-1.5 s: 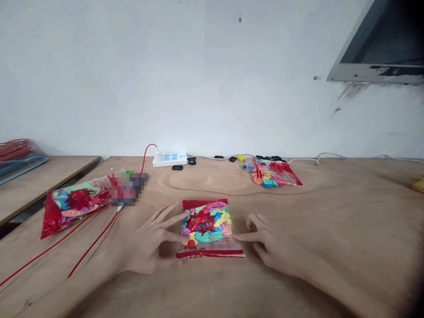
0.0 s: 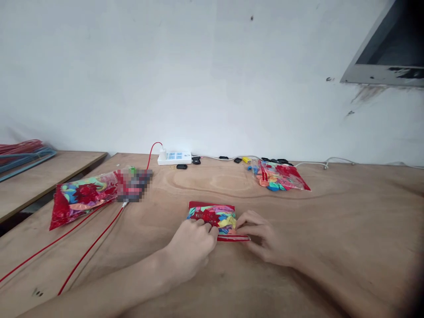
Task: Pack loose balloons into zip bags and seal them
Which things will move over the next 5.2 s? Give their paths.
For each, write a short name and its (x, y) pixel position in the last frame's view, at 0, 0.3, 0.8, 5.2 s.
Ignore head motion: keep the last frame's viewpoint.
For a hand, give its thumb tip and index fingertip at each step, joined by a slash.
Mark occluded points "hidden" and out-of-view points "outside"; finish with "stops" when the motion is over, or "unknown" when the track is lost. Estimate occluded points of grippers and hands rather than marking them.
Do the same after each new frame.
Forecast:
full red and clear balloon bag: (213, 220) (213, 225) (180, 207) (79, 190)
left hand: (204, 248)/(213, 240) (196, 235)/(203, 238) (173, 194)/(163, 205) (73, 181)/(47, 174)
right hand: (244, 239)/(232, 239) (240, 237)/(231, 235) (189, 202)/(196, 212) (49, 236)/(65, 215)

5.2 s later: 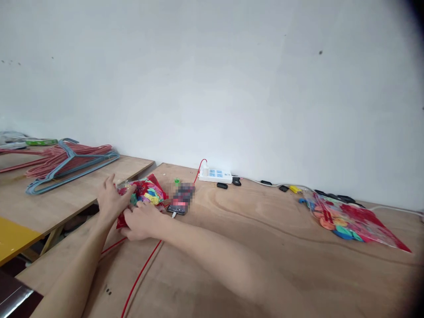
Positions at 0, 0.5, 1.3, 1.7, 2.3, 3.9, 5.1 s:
clear zip bag with red print: (358, 223) (358, 223) (291, 225) (283, 257) (272, 272) (257, 277) (264, 276)
right hand: (117, 233)/(128, 216) (209, 243)/(198, 221) (287, 257)/(273, 242) (311, 280)/(300, 278) (302, 292)/(279, 265) (243, 290)/(231, 270) (254, 294)/(236, 267)

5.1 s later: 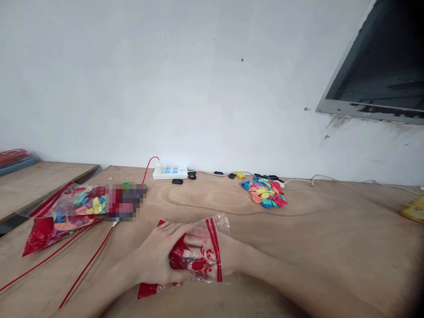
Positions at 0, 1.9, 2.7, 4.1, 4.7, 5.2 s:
clear zip bag with red print: (189, 255) (192, 236) (193, 233) (192, 236) (191, 241) (191, 242)
pile of colorful balloons: (265, 192) (257, 200) (260, 224) (255, 222) stops
mint green balloon: hidden (259, 175) (259, 175) hidden (254, 203) (266, 197)
blue balloon: (242, 184) (242, 184) (242, 184) (242, 186) (257, 196) (257, 196)
left hand: (187, 275)/(198, 226) (183, 261)/(192, 223) (183, 250)/(192, 222) (182, 256)/(192, 227) stops
right hand: (192, 274)/(177, 255) (246, 195)/(251, 201) (240, 242)/(243, 245) (240, 187)/(239, 188) (257, 216)/(252, 216) (272, 204)/(267, 207)

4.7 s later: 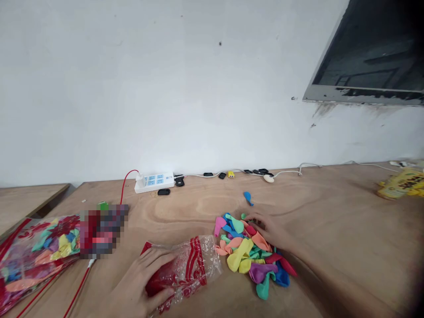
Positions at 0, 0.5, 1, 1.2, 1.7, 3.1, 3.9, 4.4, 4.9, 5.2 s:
clear zip bag with red print: (180, 271) (181, 273) (181, 268) (180, 270) (181, 268) (178, 270) (173, 267) (172, 270) (172, 266) (174, 264)
mint green balloon: (244, 216) (257, 207) (262, 203) (258, 206) (268, 209) (256, 218) stops
blue balloon: (248, 198) (248, 198) (248, 198) (248, 198) (248, 198) (249, 209) (204, 241) (159, 257) (177, 249) (177, 249)
left hand: (170, 287)/(179, 256) (170, 290)/(179, 258) (170, 291)/(180, 257) (171, 291)/(180, 256) (171, 292)/(180, 256) (163, 289)/(174, 255) (165, 288)/(169, 238) (164, 309)/(168, 238) (163, 306)/(167, 236) (166, 288)/(171, 244)
right hand: (248, 222)/(244, 222) (262, 207)/(258, 208) (266, 206)/(265, 203) (264, 207)/(262, 203) (273, 205)/(270, 201) (251, 205)/(250, 204) (207, 256)/(198, 256) (167, 297)/(152, 287) (229, 236)/(216, 234) (232, 248)/(225, 239)

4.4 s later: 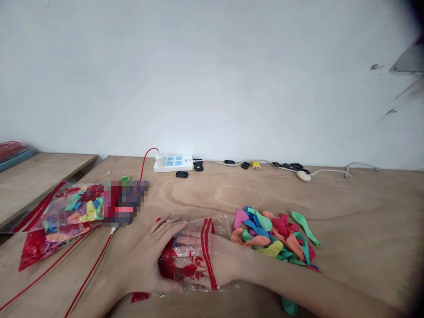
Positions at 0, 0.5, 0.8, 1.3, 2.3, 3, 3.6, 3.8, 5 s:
blue balloon: (175, 239) (194, 236) stops
peach orange balloon: (237, 237) (237, 237) (237, 237) (237, 237) (237, 237) (235, 238) (254, 246) (256, 219) (186, 245)
left hand: (178, 291)/(186, 223) (178, 289)/(185, 221) (180, 271)/(188, 230) (179, 263)/(185, 225) (181, 264)/(186, 228) (179, 263)/(185, 227) (180, 265)/(186, 227) (181, 268)/(187, 229) (181, 282)/(189, 227)
right hand: (182, 282)/(167, 269) (253, 234)/(239, 229) (254, 247)/(246, 236) (258, 227)/(271, 241) (244, 258)/(235, 241) (245, 250)/(236, 248) (256, 230)/(256, 227) (270, 218)/(266, 214) (263, 227)/(257, 218)

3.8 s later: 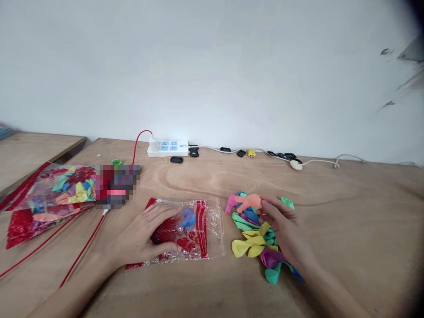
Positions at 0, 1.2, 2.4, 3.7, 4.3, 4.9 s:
peach orange balloon: (248, 202) (179, 225) stops
blue balloon: (243, 199) (243, 199) (246, 198) (191, 246) (189, 248) (189, 248)
left hand: (174, 246)/(181, 211) (174, 258)/(183, 209) (176, 256)/(183, 210) (175, 256)/(182, 209) (175, 253)/(182, 208) (175, 251)/(183, 208)
right hand: (262, 202)/(259, 199) (255, 211)/(249, 202) (251, 206)/(249, 200) (207, 239)/(197, 235) (271, 206)/(269, 204) (294, 203)/(287, 190)

